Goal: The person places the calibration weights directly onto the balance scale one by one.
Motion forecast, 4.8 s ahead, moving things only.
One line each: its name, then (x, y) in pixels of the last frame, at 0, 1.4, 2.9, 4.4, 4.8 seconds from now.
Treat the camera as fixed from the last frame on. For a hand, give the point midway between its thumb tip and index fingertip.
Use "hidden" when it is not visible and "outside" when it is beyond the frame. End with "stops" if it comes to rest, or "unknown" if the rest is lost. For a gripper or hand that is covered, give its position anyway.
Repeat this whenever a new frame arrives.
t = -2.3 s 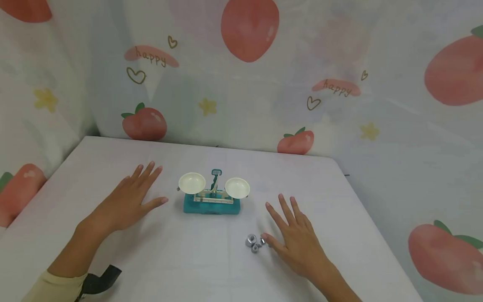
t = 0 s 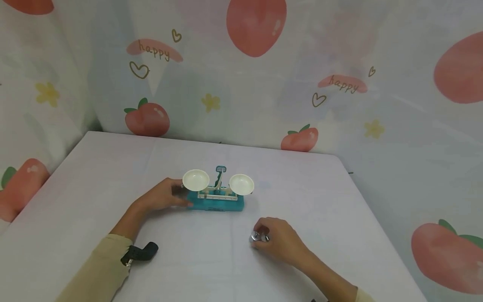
large silver calibration weight: (255, 237) (254, 220) (207, 190) (194, 183) (192, 182)
right hand: (260, 239) (261, 223) (212, 191) (202, 182) (198, 180)

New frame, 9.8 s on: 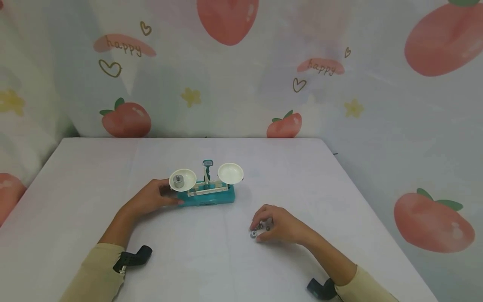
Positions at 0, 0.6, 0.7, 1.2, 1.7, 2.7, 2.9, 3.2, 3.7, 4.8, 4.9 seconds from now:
small silver calibration weight: (254, 234) (253, 233) (252, 232) (248, 219) (242, 199) (223, 188) (215, 189) (205, 189) (194, 186) (182, 183) (182, 183)
right hand: (262, 235) (260, 233) (259, 232) (255, 220) (248, 201) (230, 189) (223, 189) (213, 190) (202, 187) (192, 184) (192, 183)

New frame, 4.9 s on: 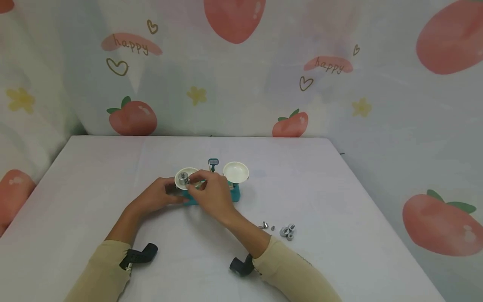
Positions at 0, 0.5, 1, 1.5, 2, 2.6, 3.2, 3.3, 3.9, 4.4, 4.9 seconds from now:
right hand: (198, 182) (198, 182) (198, 183) (203, 189) (217, 202) (260, 215) (294, 223) (297, 221) (303, 226) (299, 230) (299, 227)

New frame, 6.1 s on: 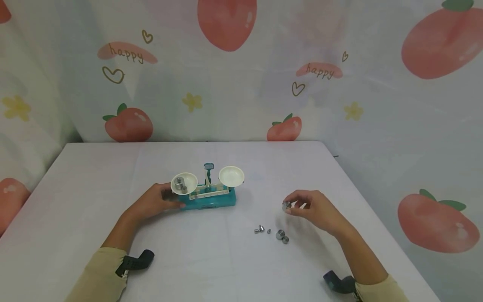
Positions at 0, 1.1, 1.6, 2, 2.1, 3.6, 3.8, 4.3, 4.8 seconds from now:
medium silver calibration weight: (287, 206) (272, 179) (260, 176) (248, 175) (246, 175) (227, 176) stops
right hand: (293, 207) (279, 181) (266, 177) (255, 177) (253, 176) (233, 176) (232, 176) (233, 174) (241, 173)

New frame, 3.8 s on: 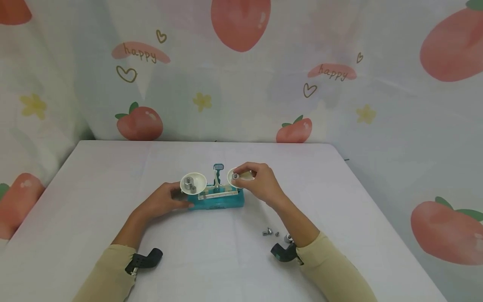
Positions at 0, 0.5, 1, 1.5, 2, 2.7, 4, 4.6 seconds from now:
right hand: (242, 177) (242, 175) (251, 175) (260, 178) (277, 192) (290, 223) (297, 239) (297, 239)

